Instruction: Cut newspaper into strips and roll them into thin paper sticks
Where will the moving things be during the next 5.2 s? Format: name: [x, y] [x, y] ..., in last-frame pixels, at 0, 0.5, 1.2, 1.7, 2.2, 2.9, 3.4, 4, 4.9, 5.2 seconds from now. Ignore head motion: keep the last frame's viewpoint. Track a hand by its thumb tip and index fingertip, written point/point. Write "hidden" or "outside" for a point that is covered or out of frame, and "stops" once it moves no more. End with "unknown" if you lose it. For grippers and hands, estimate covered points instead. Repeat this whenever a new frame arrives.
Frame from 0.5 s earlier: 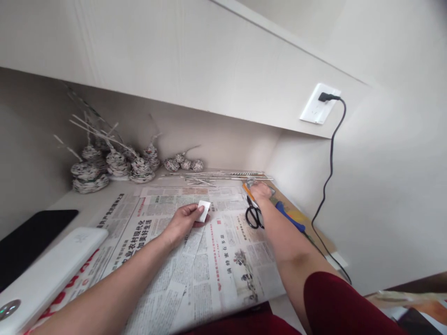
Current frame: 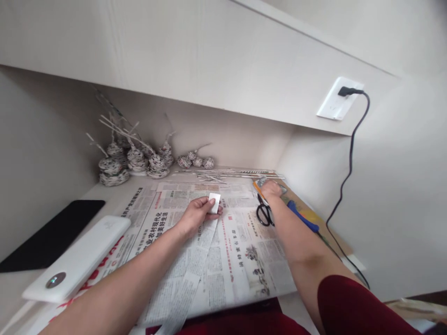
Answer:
left hand: [219, 200]/[220, 205] [220, 200]/[220, 205] [219, 199]/[220, 204] [221, 202]/[220, 208] [221, 203]/[221, 209] [222, 205]/[221, 210] [224, 207]/[223, 213] [223, 206]/[222, 212] [226, 211]/[223, 212] [226, 214]/[222, 213]

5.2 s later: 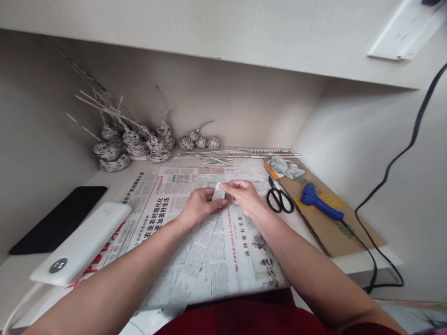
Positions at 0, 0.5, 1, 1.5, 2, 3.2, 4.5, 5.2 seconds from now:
left hand: [230, 201]/[226, 199] [227, 194]/[225, 202] [229, 197]/[226, 202] [228, 196]/[226, 205] [231, 197]/[229, 206] [233, 201]/[232, 211] [234, 202]/[234, 211] [235, 206]/[236, 214]
right hand: [220, 185]/[224, 190] [219, 183]/[226, 191] [219, 186]/[221, 191] [217, 186]/[224, 194] [218, 186]/[220, 191] [220, 188]/[222, 194] [222, 185]/[227, 191] [230, 177]/[228, 181]

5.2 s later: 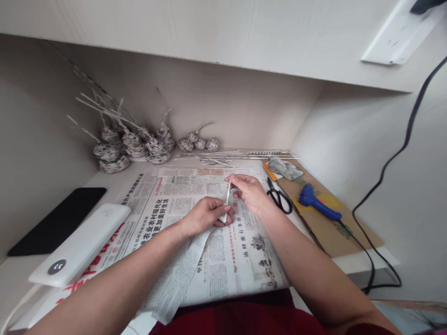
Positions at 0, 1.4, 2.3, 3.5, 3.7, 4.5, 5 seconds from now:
newspaper strip: [199, 245] [203, 240] [206, 237] [207, 236] [206, 235] [203, 238] [208, 234]
right hand: [228, 178]/[227, 183] [223, 188]/[220, 192] [223, 186]/[224, 192] [223, 187]/[226, 192] [224, 187]/[222, 191] [226, 185]/[227, 188] [224, 188]/[223, 192]

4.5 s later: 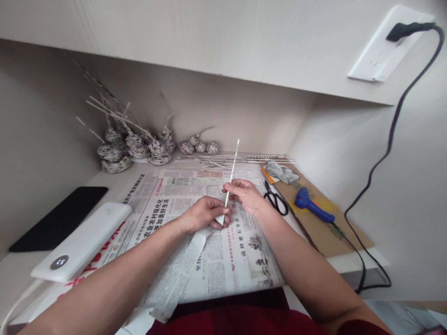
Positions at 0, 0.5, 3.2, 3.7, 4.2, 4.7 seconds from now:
newspaper strip: [203, 236] [208, 233] [217, 218] [214, 220] [216, 223] [220, 224]
right hand: [225, 186]/[226, 189] [224, 189]/[222, 193] [270, 174]/[271, 171] [270, 171]/[275, 170] [222, 190]/[213, 192] [223, 193]/[223, 197]

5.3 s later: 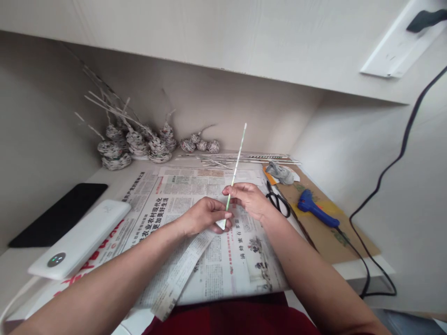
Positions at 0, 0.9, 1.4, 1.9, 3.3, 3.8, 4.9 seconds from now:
newspaper strip: [222, 224] [224, 225] [225, 224] [225, 223] [227, 217] [229, 210] [233, 189]

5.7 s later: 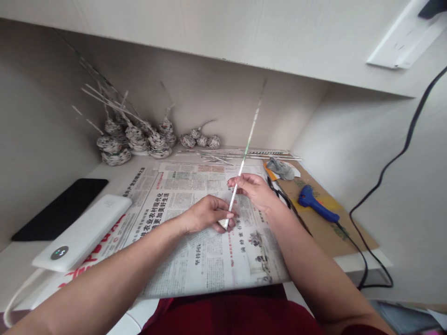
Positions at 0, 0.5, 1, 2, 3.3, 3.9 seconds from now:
newspaper strip: [242, 166] [243, 156] [247, 153] stops

